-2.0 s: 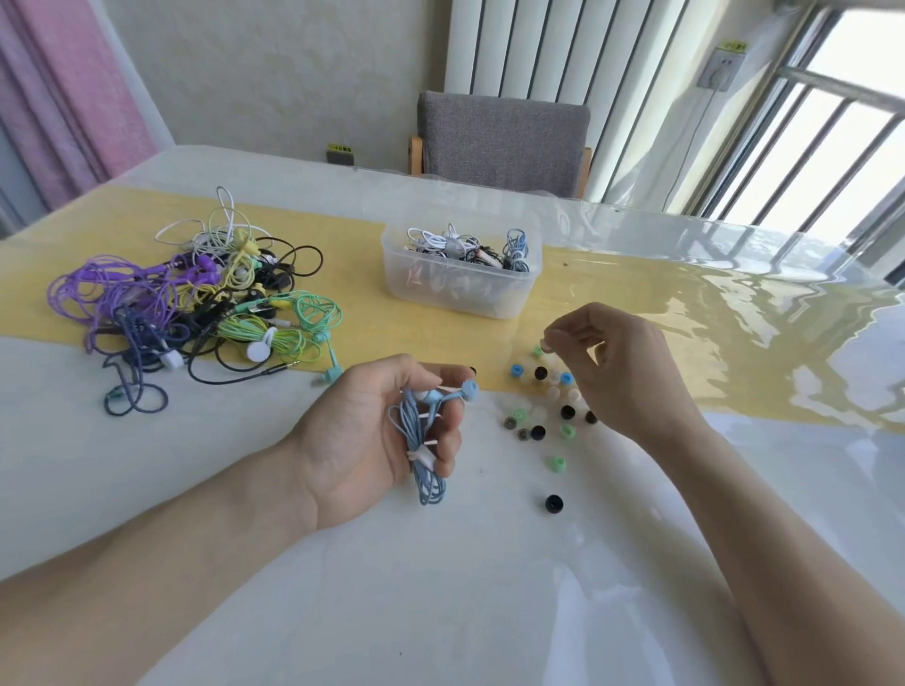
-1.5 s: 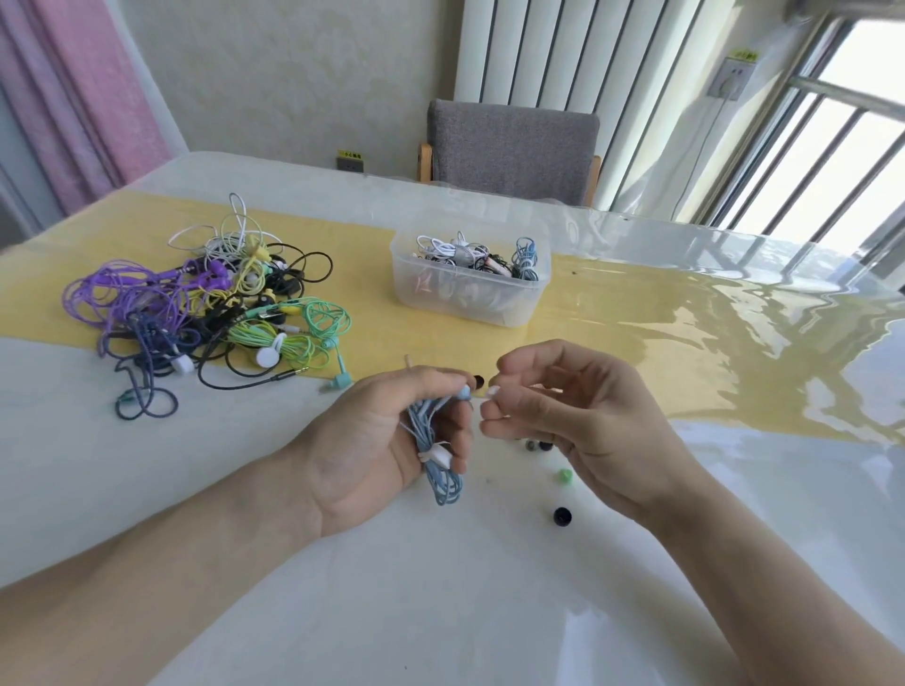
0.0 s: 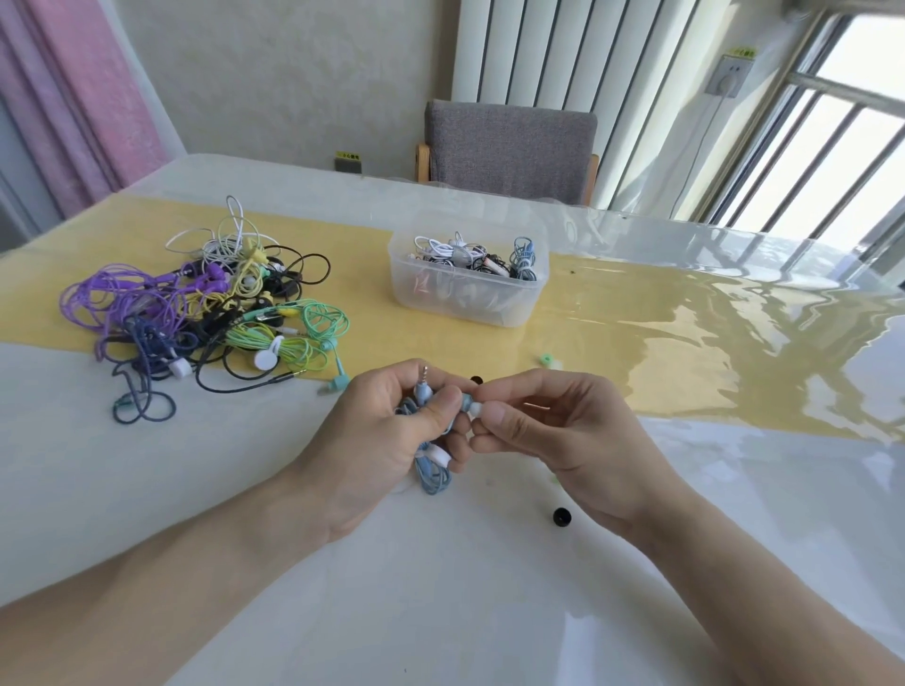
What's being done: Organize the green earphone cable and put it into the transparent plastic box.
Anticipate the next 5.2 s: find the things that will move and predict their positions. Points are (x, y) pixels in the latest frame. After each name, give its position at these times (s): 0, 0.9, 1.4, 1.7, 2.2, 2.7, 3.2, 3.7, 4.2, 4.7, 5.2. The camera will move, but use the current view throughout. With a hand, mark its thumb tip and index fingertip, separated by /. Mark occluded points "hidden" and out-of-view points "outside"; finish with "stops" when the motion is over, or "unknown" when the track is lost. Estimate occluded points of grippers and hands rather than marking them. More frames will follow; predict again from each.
blue-gray bundled earphones: (431, 446) (427, 450) (416, 425) (428, 452) (418, 420) (431, 453) (433, 460) (428, 454) (424, 450) (423, 415) (418, 434)
left hand: (457, 394)/(469, 402) (456, 395)/(468, 402) (453, 394)/(466, 403) (458, 396)/(473, 403) (463, 393)/(476, 397) (476, 410)/(481, 415) (474, 404)/(487, 420) (467, 393)/(479, 384) (475, 403)/(469, 395) (475, 403)/(479, 394) (421, 340)/(455, 369)
right hand: (488, 413)/(476, 409) (482, 414)/(467, 403) (488, 412)/(463, 405) (488, 413)/(469, 401) (490, 419)/(467, 405) (485, 402)/(467, 398) (491, 404)/(471, 402) (486, 400)/(479, 402) (489, 403)/(482, 403) (504, 399)/(475, 411) (445, 435)/(465, 395)

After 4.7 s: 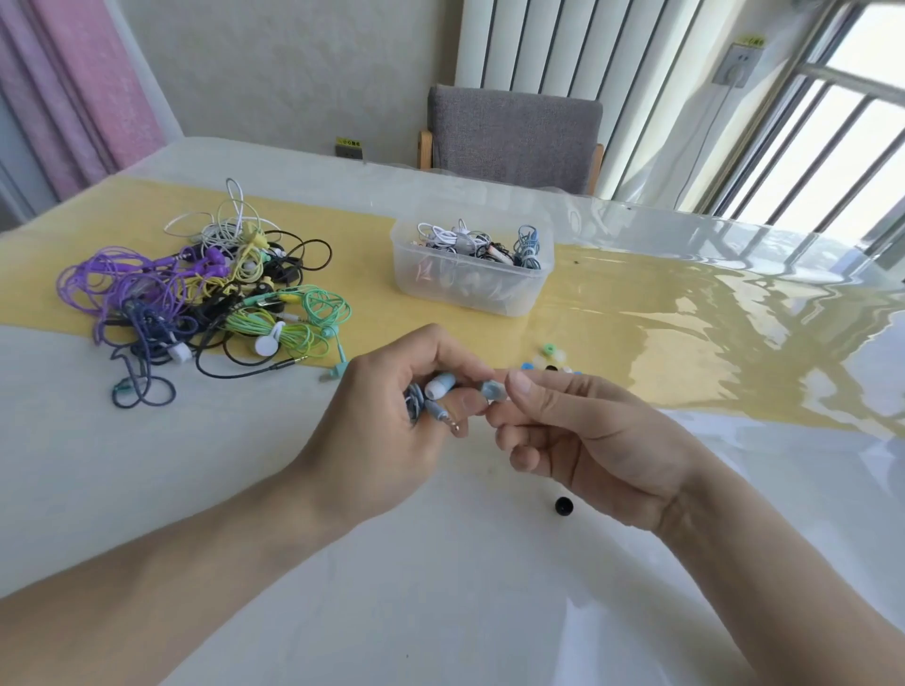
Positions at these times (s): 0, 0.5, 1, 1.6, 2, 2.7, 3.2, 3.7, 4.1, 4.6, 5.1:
blue-gray bundled earphones: (427, 402) (422, 422) (426, 385) (468, 179) (417, 228) (467, 227) stops
green and yellow bundled earphones: (271, 334) (271, 334) (271, 334) (271, 334) (271, 334) (265, 312) (240, 149) (382, 283) (452, 384) (467, 398) (444, 446)
left hand: (479, 390)/(484, 381) (425, 326)/(460, 356) (410, 315)/(422, 339) (317, 240)/(340, 244) (219, 280)/(263, 276) (283, 321)/(279, 301) (270, 164)/(289, 160) (419, 271)/(425, 273) (466, 385)/(471, 345) (477, 405)/(475, 371) (513, 447)/(499, 423)
right hand: (510, 386)/(479, 398) (449, 422)/(470, 383) (460, 384)/(429, 371) (484, 167)/(479, 159) (431, 206)/(423, 212) (364, 267)/(344, 261) (331, 275)/(342, 235) (457, 315)/(455, 316) (509, 386)/(505, 370) (493, 414)/(486, 404) (503, 415)/(498, 416)

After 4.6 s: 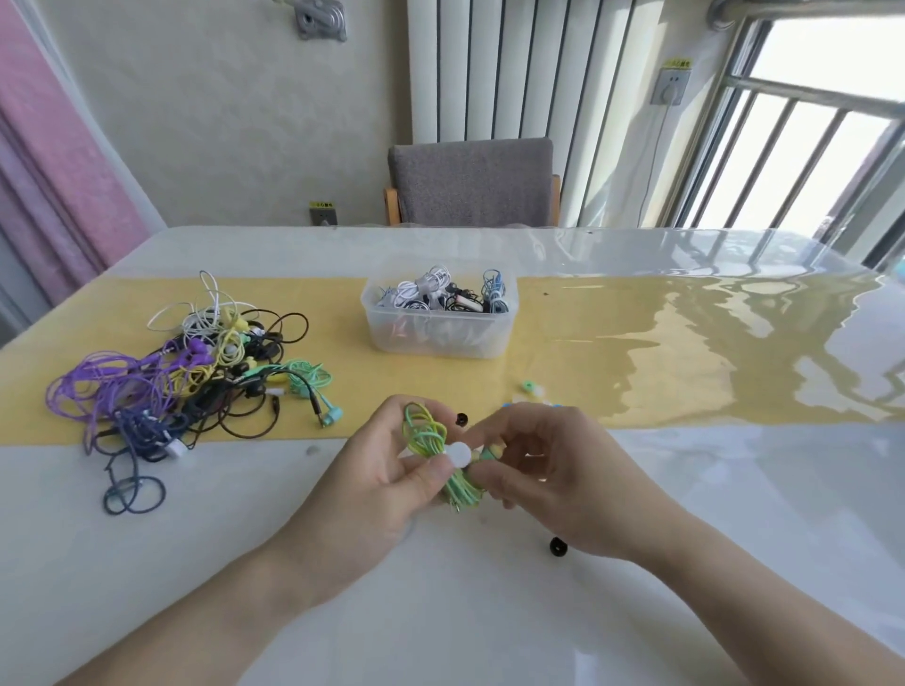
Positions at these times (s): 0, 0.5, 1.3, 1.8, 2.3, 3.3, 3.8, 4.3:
green and yellow bundled earphones: (444, 457) (425, 510) (418, 510) (416, 504) (411, 503) (401, 511) (400, 511) (395, 483)
green silicone ear tip: (527, 386) (527, 386) (527, 386) (527, 386) (527, 386) (527, 386) (503, 408) (467, 440)
left hand: (457, 461)/(452, 426) (494, 499)/(480, 475) (461, 465)/(486, 483) (464, 462)/(474, 463) (456, 441)/(481, 454) (434, 435)/(469, 457) (431, 434)/(465, 452) (426, 421)/(438, 417)
right hand: (476, 465)/(468, 456) (482, 467)/(479, 468) (471, 479)/(468, 432) (470, 465)/(474, 461) (451, 495)/(469, 465) (537, 372)/(525, 371) (536, 339)/(531, 335) (485, 431)/(461, 438)

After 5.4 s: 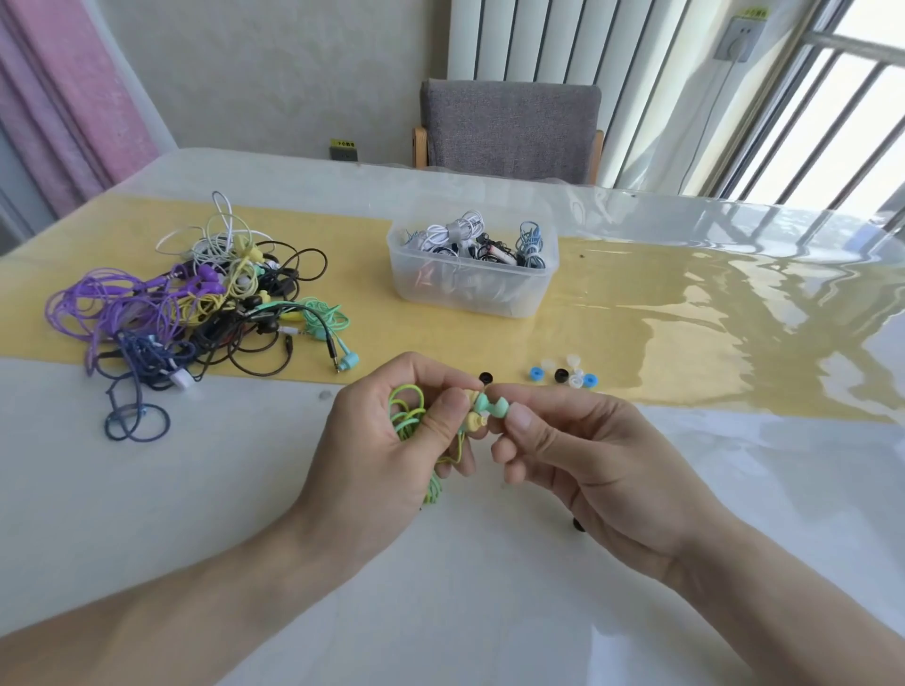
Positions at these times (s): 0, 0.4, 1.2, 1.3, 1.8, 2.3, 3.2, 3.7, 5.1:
green and yellow bundled earphones: (419, 441) (420, 437) (429, 478) (427, 471) (423, 414) (429, 456) (425, 424) (426, 452) (435, 465)
green silicone ear tip: (501, 407) (494, 416) (491, 423) (487, 417) (490, 406) (488, 411) (495, 406) (488, 388) (481, 391)
green silicone ear tip: (543, 424) (543, 424) (543, 424) (543, 424) (543, 424) (543, 424) (543, 424) (543, 424) (545, 397)
left hand: (465, 395)/(476, 396) (468, 397)/(475, 405) (479, 418)/(479, 438) (470, 406)/(477, 425) (470, 383)/(468, 406) (471, 396)/(482, 429) (473, 393)/(476, 404) (475, 400)/(480, 390) (491, 408)/(499, 406)
right hand: (514, 423)/(479, 413) (508, 423)/(489, 425) (504, 417)/(503, 413) (501, 417)/(499, 417) (505, 425)/(479, 422) (502, 416)/(493, 414) (511, 412)/(490, 392) (574, 383)/(557, 378) (554, 388)/(544, 398)

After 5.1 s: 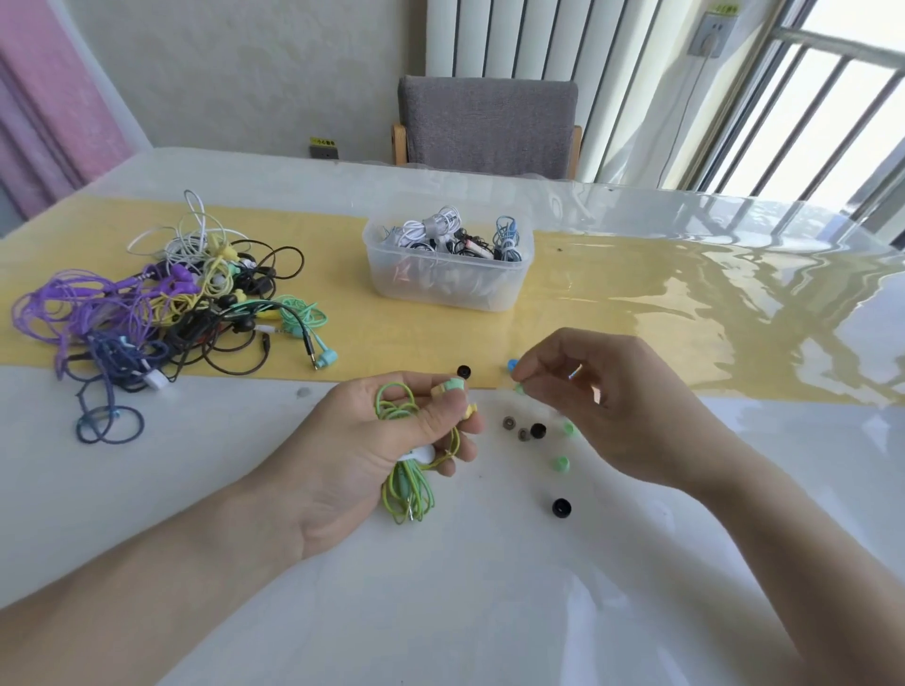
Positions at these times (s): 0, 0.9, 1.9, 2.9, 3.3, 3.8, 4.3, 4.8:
green and yellow bundled earphones: (410, 457) (410, 463) (410, 463) (407, 468) (406, 468) (406, 470) (411, 484) (409, 475)
green silicone ear tip: (455, 383) (461, 393) (446, 399) (439, 401) (437, 403) (435, 405) (437, 411) (424, 393)
green silicone ear tip: (519, 388) (508, 401) (486, 412) (486, 425) (481, 420) (475, 427) (472, 434) (478, 422)
left hand: (463, 399)/(474, 397) (469, 405)/(478, 404) (475, 421)/(474, 405) (470, 418)/(473, 419) (470, 420)/(468, 422) (468, 423)/(465, 420) (470, 429)/(467, 432) (468, 415)/(472, 427)
right hand: (529, 378)/(518, 389) (518, 411)/(514, 398) (504, 419)/(487, 406) (503, 436)/(476, 425) (494, 427)/(476, 428) (491, 433)/(479, 430) (482, 443)/(475, 431) (495, 434)/(478, 426)

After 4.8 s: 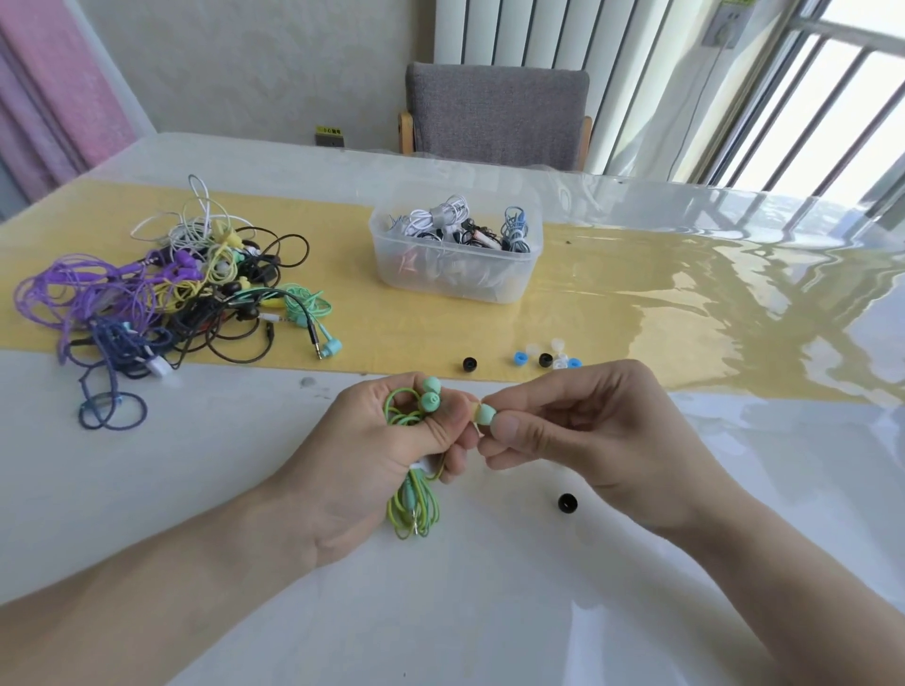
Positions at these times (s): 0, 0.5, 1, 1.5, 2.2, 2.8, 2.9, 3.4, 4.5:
green and yellow bundled earphones: (414, 467) (414, 468) (423, 473) (419, 462) (417, 464) (416, 465) (418, 463) (413, 459) (312, 385)
green silicone ear tip: (431, 383) (375, 377) (375, 377) (375, 377) (375, 377) (375, 377) hidden hidden (361, 372)
left hand: (475, 407)/(479, 419) (476, 416)/(469, 425) (480, 418)/(491, 419) (470, 407)/(482, 402) (472, 395)/(483, 416) (474, 396)/(482, 409) (469, 395)/(487, 402) (482, 409)/(481, 399) (338, 304)/(359, 312)
right hand: (503, 427)/(485, 419) (502, 431)/(479, 432) (493, 427)/(492, 437) (484, 413)/(471, 416) (486, 409)/(480, 406) (491, 413)/(489, 410) (497, 412)/(495, 400) (496, 414)/(478, 417) (375, 379)/(368, 361)

